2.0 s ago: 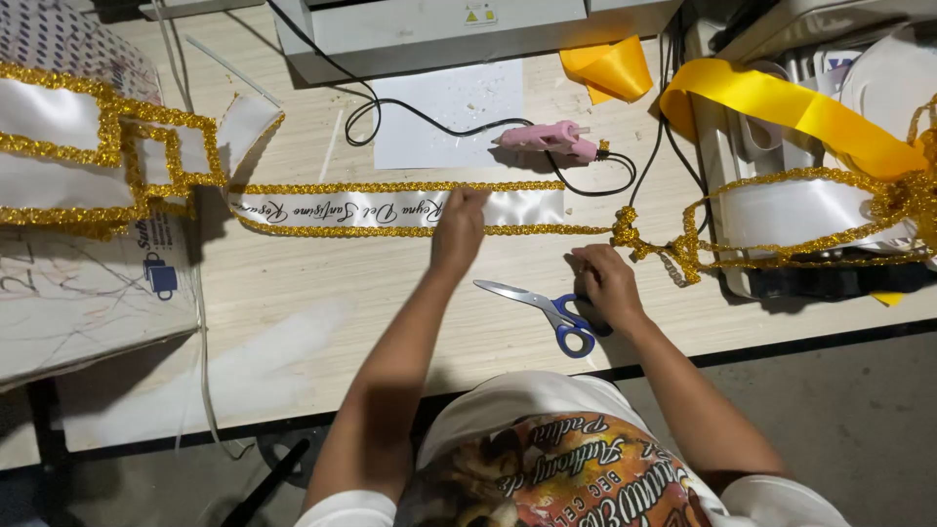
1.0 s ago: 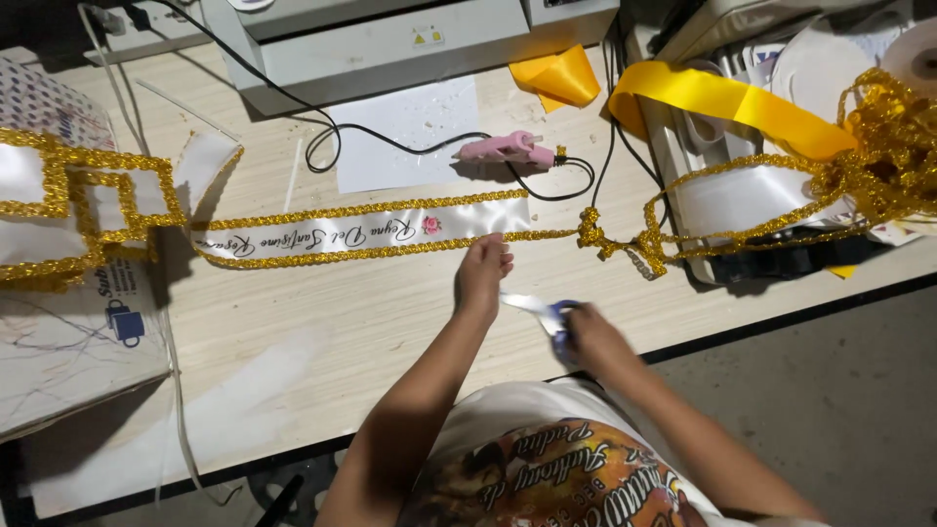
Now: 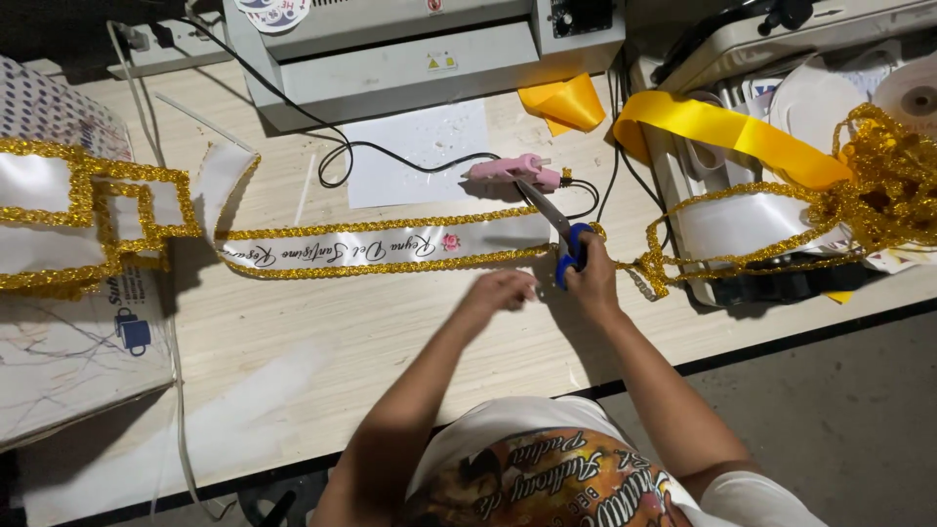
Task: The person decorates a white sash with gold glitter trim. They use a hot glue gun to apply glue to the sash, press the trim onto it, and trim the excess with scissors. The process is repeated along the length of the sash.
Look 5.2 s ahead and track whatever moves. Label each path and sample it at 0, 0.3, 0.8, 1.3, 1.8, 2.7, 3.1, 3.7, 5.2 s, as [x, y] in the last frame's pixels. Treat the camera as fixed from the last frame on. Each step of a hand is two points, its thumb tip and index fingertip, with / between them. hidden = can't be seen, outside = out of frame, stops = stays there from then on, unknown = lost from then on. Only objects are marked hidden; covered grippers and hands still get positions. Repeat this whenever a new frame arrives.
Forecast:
white satin sash with lettering and gold edges: [348, 250] [359, 255] [360, 255] [360, 255] [364, 254] [368, 253] [368, 253] stops
blue-handled scissors: [565, 230] [583, 230] [565, 333] [542, 296] [541, 284] [545, 286] [545, 286] [545, 282] [599, 268]
left hand: [526, 278]/[533, 284] [539, 244]/[541, 243] [531, 217]/[528, 216] [520, 221]/[521, 215] [518, 227]/[531, 230] [527, 228]/[540, 241] [527, 226]/[538, 229] [537, 229]/[546, 241] [551, 240]/[556, 249]
right hand: [569, 264]/[581, 236] [574, 258]/[592, 235] [567, 384]/[547, 342] [545, 350]/[523, 311] [550, 345]/[523, 305] [562, 346]/[528, 305] [559, 343]/[533, 315] [560, 332]/[529, 305] [627, 298]/[635, 268]

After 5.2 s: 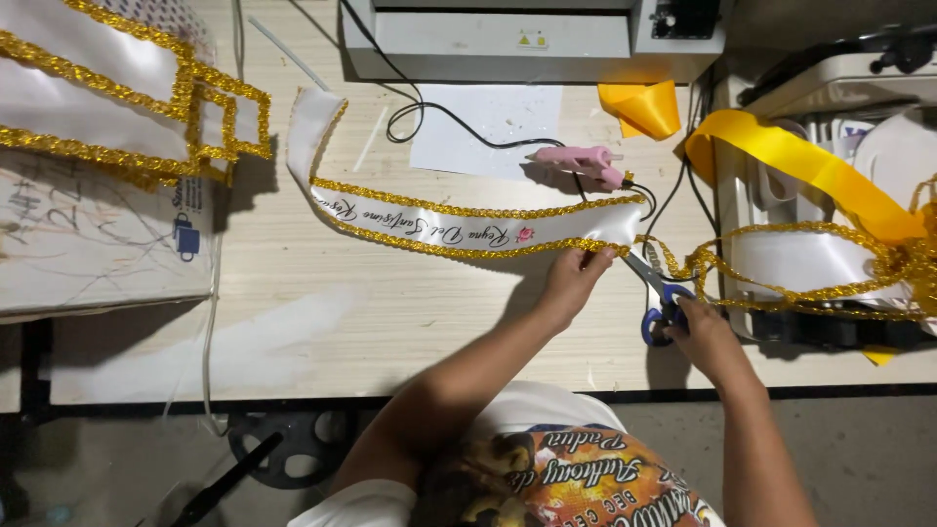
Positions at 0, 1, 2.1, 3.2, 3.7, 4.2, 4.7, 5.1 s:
white satin sash with lettering and gold edges: [432, 228] [440, 227] [444, 221] [487, 223] [507, 244] [537, 300] [537, 310] [541, 335]
blue-handled scissors: [657, 288] [689, 312] stops
gold glitter trim strand: [669, 259] [669, 259] [669, 259] [669, 259] [669, 259] [669, 259] [623, 215] [633, 218]
left hand: [611, 251]/[612, 261] [582, 245]/[575, 263] [570, 247]/[566, 260] [465, 247]/[474, 245] [425, 190]/[399, 174] [457, 254]/[442, 227] [471, 260]/[457, 241] [481, 285]/[475, 276]
right hand: [669, 326]/[683, 299] [630, 259]/[627, 255] [641, 258]/[640, 258] [706, 275]/[702, 274] [725, 343]/[719, 348] [758, 279]/[753, 275] [612, 216]/[618, 209] [606, 225]/[607, 217]

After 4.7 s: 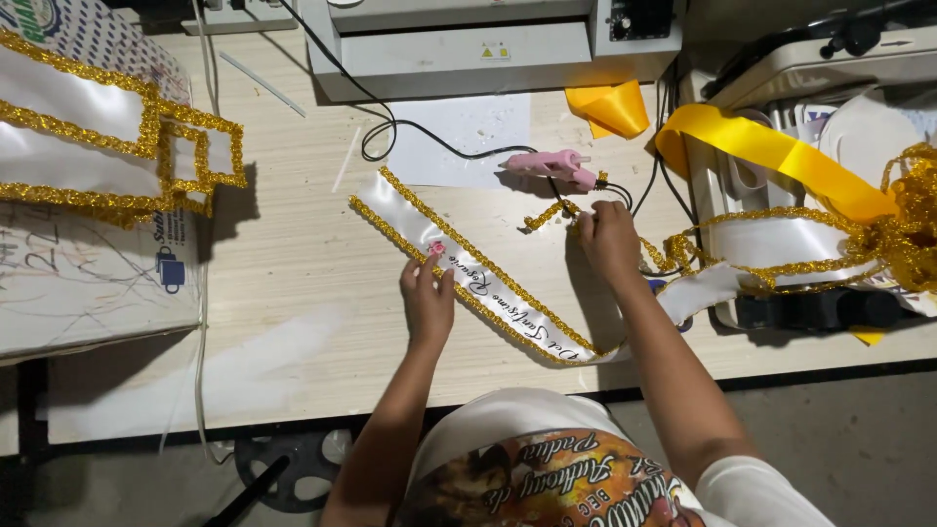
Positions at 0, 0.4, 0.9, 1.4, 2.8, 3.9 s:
white satin sash with lettering and gold edges: [520, 315] [527, 338] [514, 329] [514, 329] [514, 329] [510, 337]
pink hot glue gun: [552, 167] [552, 167] [552, 167] [552, 167] [552, 167] [516, 173]
gold glitter trim strand: [574, 215] [572, 222] [604, 241] [550, 257] [532, 232] [460, 260]
left hand: [451, 270]/[436, 252] [463, 294]/[457, 286] [534, 264]/[540, 246] [490, 255]/[484, 249] [464, 239]/[475, 222] [399, 271]/[393, 263]
right hand: [587, 214]/[592, 207] [580, 224]/[579, 216] [545, 266]/[541, 257] [596, 228]/[589, 234] [615, 199]/[610, 202] [542, 188]/[543, 167]

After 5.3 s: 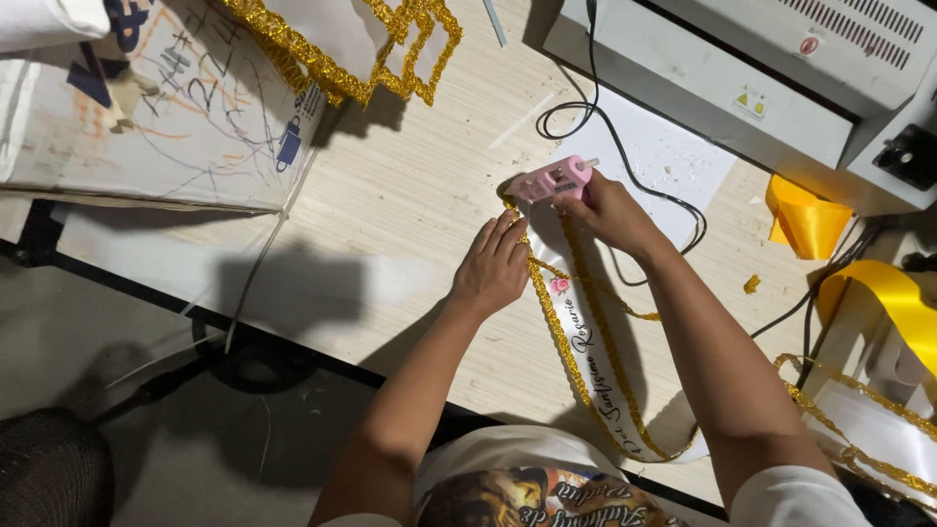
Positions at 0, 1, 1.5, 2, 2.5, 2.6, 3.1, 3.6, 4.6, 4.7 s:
white satin sash with lettering and gold edges: [605, 392] [605, 392] [603, 391] [605, 390] [607, 385] [606, 382] [636, 393] [645, 398] [619, 384] [620, 384]
pink hot glue gun: [553, 180] [571, 172] [588, 168] [601, 166] [669, 174] [715, 185] [716, 229] [733, 232] stops
gold glitter trim strand: [608, 296] [619, 301] [621, 301] [625, 300] [638, 307] [640, 309] [671, 311] [712, 322] [626, 213] [625, 213]
left hand: [527, 260]/[524, 244] [526, 259]/[525, 245] [527, 260]/[525, 244] [527, 258]/[526, 243] [527, 258]/[528, 241] [527, 260]/[528, 244] [537, 263]/[542, 255] [570, 246]/[568, 236] [514, 187]/[509, 184] [513, 189]/[507, 186]
right hand: [558, 199]/[571, 193] [576, 193]/[589, 184] [594, 188]/[605, 179] [606, 184]/[617, 176] [665, 198]/[675, 183] [706, 210]/[715, 194] [718, 259]/[742, 224] [571, 243]/[567, 237] [562, 174]/[568, 172] [562, 175]/[567, 172]

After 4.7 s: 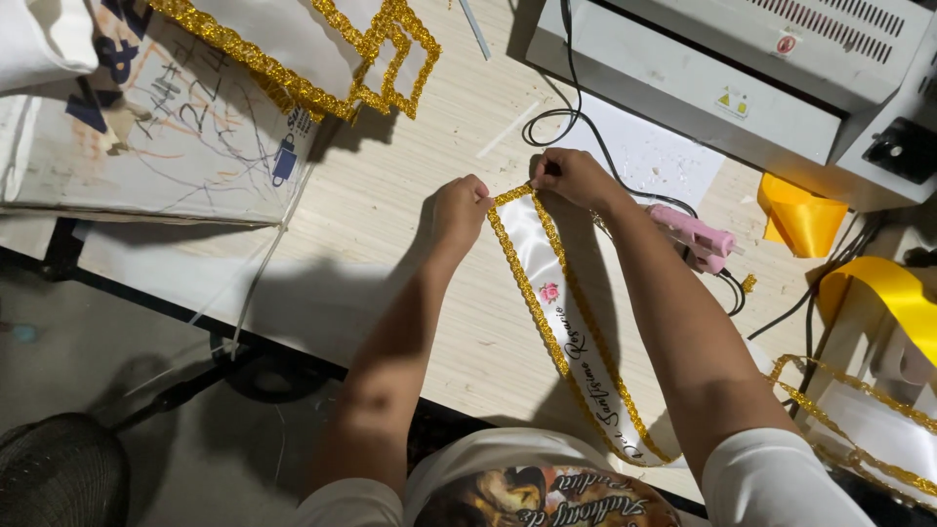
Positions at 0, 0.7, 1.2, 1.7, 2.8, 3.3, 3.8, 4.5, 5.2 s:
gold glitter trim strand: [597, 220] [526, 190] [523, 190] [529, 189] [617, 225] [619, 226] [620, 229] [623, 227] [617, 233]
left hand: [489, 199]/[483, 196] [490, 203]/[476, 199] [454, 196]/[455, 185] [479, 218]/[490, 205] [487, 222]/[492, 212] [481, 217]/[487, 205] [480, 220]/[488, 209] [460, 208]/[459, 193] [489, 227]/[497, 209]
right hand: [535, 184]/[539, 182] [532, 186]/[539, 176] [540, 182]/[546, 168] [560, 170]/[555, 158] [546, 218]/[527, 190] [542, 215]/[528, 191] [551, 199]/[540, 185] [551, 211]/[539, 181] [513, 230]/[512, 196]

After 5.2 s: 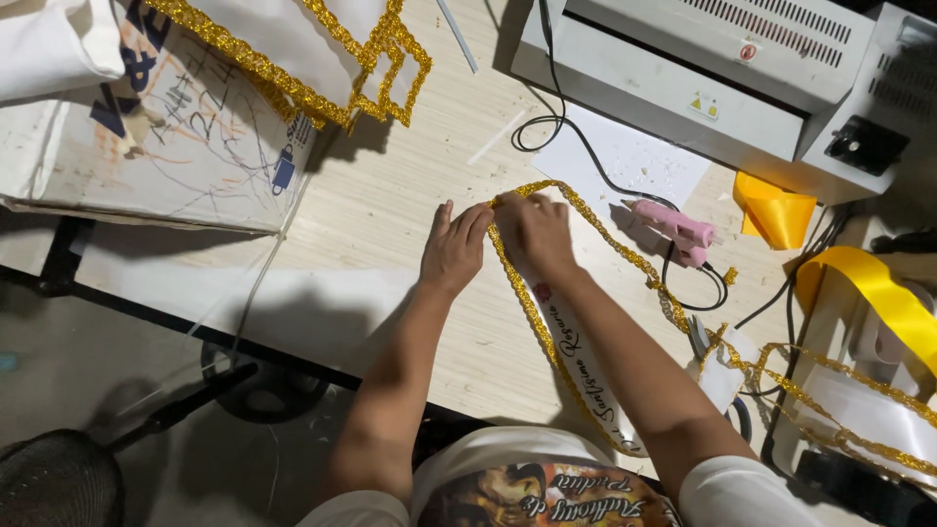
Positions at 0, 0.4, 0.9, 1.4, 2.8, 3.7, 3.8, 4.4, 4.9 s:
white satin sash with lettering and gold edges: [589, 384] [589, 384] [591, 384] [596, 382] [591, 383] [585, 365] [591, 354] [618, 379] [647, 387]
blue-handled scissors: [716, 375] [716, 375] [716, 375] [716, 375] [716, 375] [716, 375] [716, 375] [716, 375] [714, 396]
gold glitter trim strand: [602, 230] [602, 230] [607, 231] [611, 235] [620, 241] [647, 273] [649, 275] [670, 304] [696, 301]
left hand: [480, 231]/[487, 212] [481, 230]/[493, 210] [483, 228]/[492, 210] [474, 226]/[491, 205] [480, 231]/[492, 209] [424, 243]/[427, 238] [382, 226]/[374, 219] [564, 271]/[575, 267] [590, 269]/[610, 259]
right hand: [504, 231]/[502, 198] [526, 221]/[519, 194] [530, 213]/[529, 191] [534, 220]/[520, 187] [542, 198]/[535, 188] [551, 190]/[565, 174] [550, 198]/[564, 181] [696, 268]/[703, 267] [704, 429]/[724, 423]

